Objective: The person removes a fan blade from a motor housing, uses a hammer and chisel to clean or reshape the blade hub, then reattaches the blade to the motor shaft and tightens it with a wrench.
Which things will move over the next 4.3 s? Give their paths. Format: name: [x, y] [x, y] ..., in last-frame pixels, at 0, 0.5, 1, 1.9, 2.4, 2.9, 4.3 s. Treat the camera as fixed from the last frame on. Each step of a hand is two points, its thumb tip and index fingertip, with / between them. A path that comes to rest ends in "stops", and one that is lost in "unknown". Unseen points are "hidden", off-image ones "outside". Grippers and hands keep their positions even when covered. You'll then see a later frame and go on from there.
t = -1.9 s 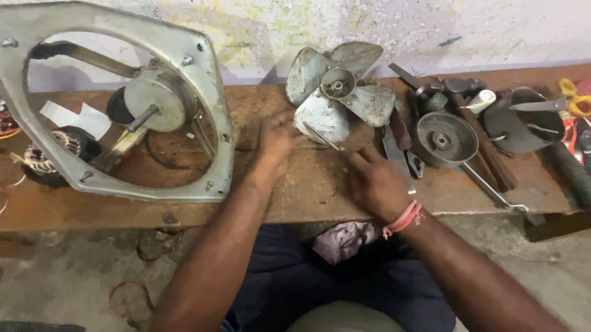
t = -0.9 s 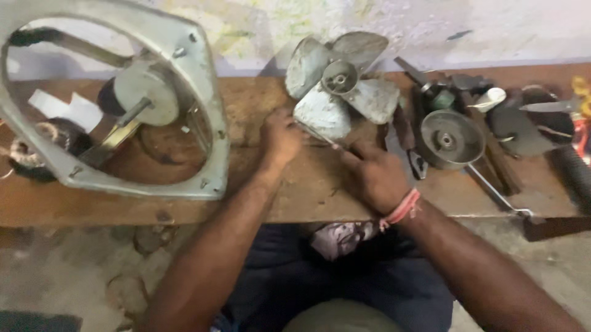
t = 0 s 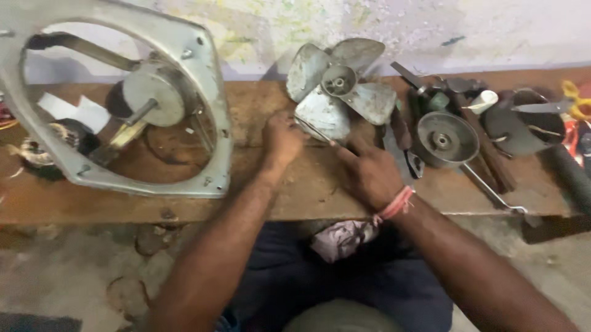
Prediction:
grey metal four-blade fan impeller: [338, 81] [338, 81] [338, 81] [339, 81] [290, 79] [289, 79] [295, 76]
green-handled screwdriver: [336, 146] [336, 143] [337, 169] [376, 159] [364, 169] [357, 173] [357, 173]
chisel with pale wooden handle: [387, 129] [387, 129] [387, 129] [387, 129] [387, 129] [385, 112] [366, 106]
left hand: [302, 125]/[303, 118] [302, 124]/[303, 112] [289, 134]/[291, 147] [329, 110]/[319, 98] [299, 102]/[295, 107] [298, 109]/[292, 110] [305, 112]/[294, 112]
right hand: [344, 170]/[335, 150] [342, 168]/[331, 144] [352, 184]/[340, 162] [384, 175]/[381, 160] [372, 186]/[369, 173] [387, 158]/[388, 127] [331, 123]/[331, 112]

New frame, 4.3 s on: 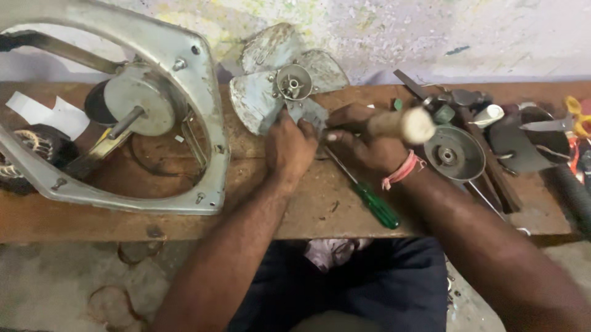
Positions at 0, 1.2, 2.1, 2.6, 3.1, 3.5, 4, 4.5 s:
chisel with pale wooden handle: [377, 125] [367, 171] [357, 165] [363, 161] [363, 168] [431, 123] [443, 111] [441, 126]
left hand: [304, 120]/[292, 120] [312, 132]/[295, 133] [314, 130]/[301, 128] [314, 130]/[302, 129] [311, 128]/[300, 127] [310, 122]/[305, 116] [331, 144]/[330, 114] [307, 125]/[293, 115]
right hand: [332, 135]/[332, 123] [339, 156]/[333, 145] [338, 149]/[323, 133] [343, 149]/[327, 140] [338, 144]/[327, 137] [366, 104]/[359, 93] [369, 122]/[363, 108] [367, 108]/[365, 106]

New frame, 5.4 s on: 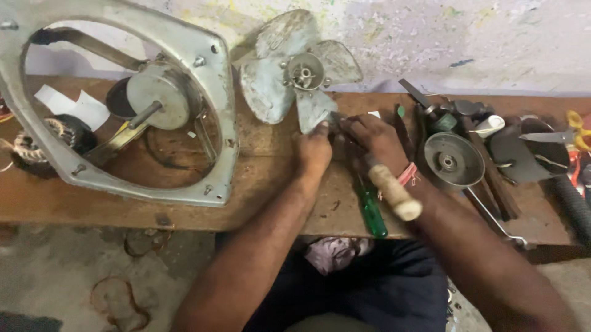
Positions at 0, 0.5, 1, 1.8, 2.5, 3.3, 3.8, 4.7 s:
grey metal four-blade fan impeller: [305, 72] [306, 70] [301, 70] [299, 69] [310, 68] [308, 74] [309, 77] [304, 89]
chisel with pale wooden handle: [369, 162] [366, 167] [365, 182] [356, 184] [368, 160] [379, 167] [378, 137] [424, 108]
left hand: [323, 122]/[325, 127] [324, 122]/[324, 128] [321, 121]/[321, 123] [320, 119]/[322, 126] [323, 120]/[321, 124] [325, 124]/[323, 115] [328, 127]/[330, 118] [339, 162]/[332, 174]
right hand: [345, 150]/[339, 130] [345, 147]/[337, 125] [342, 151]/[337, 134] [343, 155]/[333, 136] [345, 144]/[337, 130] [353, 145]/[343, 123] [350, 130]/[348, 117] [376, 136]/[365, 139]

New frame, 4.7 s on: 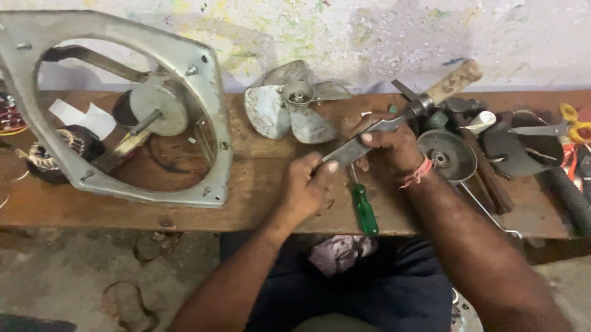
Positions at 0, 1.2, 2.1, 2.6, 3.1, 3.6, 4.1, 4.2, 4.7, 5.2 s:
chisel with pale wooden handle: [416, 108] [344, 175] [357, 175] [366, 190] [369, 171] [370, 186] [366, 170] [368, 168] [357, 180] [350, 176]
left hand: [335, 163]/[329, 175] [301, 111]/[310, 121] [299, 109]/[310, 127] [301, 109]/[312, 122] [306, 115]/[317, 130] [307, 108]/[316, 123] [305, 114]/[315, 124] [308, 112]/[315, 118] [304, 117]/[300, 126] [307, 141]/[306, 142]
right hand: [370, 137]/[359, 140] [322, 162]/[311, 139] [326, 162]/[315, 143] [331, 164]/[318, 147] [336, 159]/[323, 141] [333, 165]/[321, 147] [332, 156]/[322, 138] [336, 150]/[329, 136] [338, 164]/[323, 148] [331, 168]/[319, 157]

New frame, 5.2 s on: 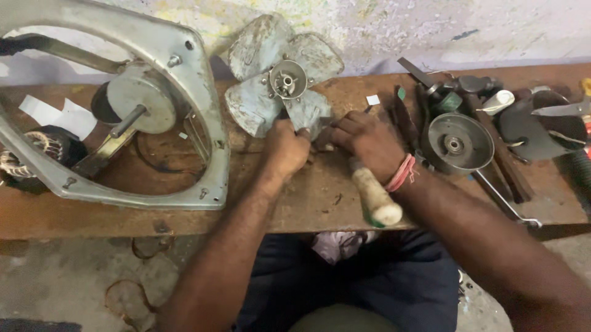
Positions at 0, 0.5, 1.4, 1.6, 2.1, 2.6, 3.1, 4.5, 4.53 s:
grey metal four-blade fan impeller: [287, 79] [289, 79] [282, 77] [281, 77] [271, 67] [283, 64] [282, 60] [292, 60] [294, 60]
chisel with pale wooden handle: [356, 164] [363, 165] [407, 126] [404, 131] [370, 173] [370, 149] [372, 149] [377, 154] [378, 149]
left hand: [307, 127]/[305, 128] [308, 127]/[312, 128] [315, 118]/[322, 117] [318, 111]/[322, 105] [316, 108]/[312, 94] [317, 112]/[318, 106] [314, 109]/[312, 102] [316, 114]/[311, 107] [316, 114]/[312, 106]
right hand: [335, 156]/[321, 145] [336, 152]/[321, 139] [363, 108]/[361, 95] [355, 115]/[351, 100] [344, 143]/[333, 122] [342, 130]/[338, 113] [343, 127]/[338, 109] [349, 124]/[343, 109] [350, 123]/[343, 107]

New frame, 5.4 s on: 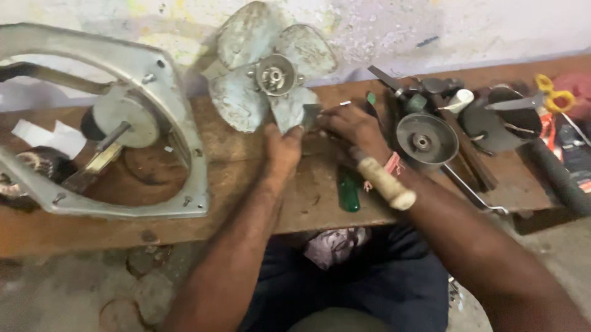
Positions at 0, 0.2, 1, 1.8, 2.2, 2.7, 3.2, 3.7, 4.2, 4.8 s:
grey metal four-blade fan impeller: [275, 76] [277, 75] [283, 76] [261, 101] [261, 101] [261, 101] [262, 97] [268, 96] stops
chisel with pale wooden handle: [357, 156] [359, 145] [359, 138] [404, 102] [384, 101] [405, 122] [398, 120] [377, 130] [354, 154] [347, 163]
left hand: [300, 127]/[300, 117] [302, 127]/[299, 118] [307, 130]/[306, 117] [267, 148]/[255, 149] [320, 166]/[319, 172] [299, 145]/[287, 148] [258, 125]/[255, 119] [286, 126]/[270, 119] [304, 124]/[306, 118] [300, 122]/[298, 116]
right hand: [329, 130]/[321, 114] [330, 126]/[323, 112] [328, 121]/[319, 106] [350, 119]/[338, 115] [346, 133]/[332, 137] [355, 103]/[356, 96] [349, 102]/[352, 98] [333, 123]/[332, 112] [326, 143]/[315, 126] [327, 148]/[313, 130]

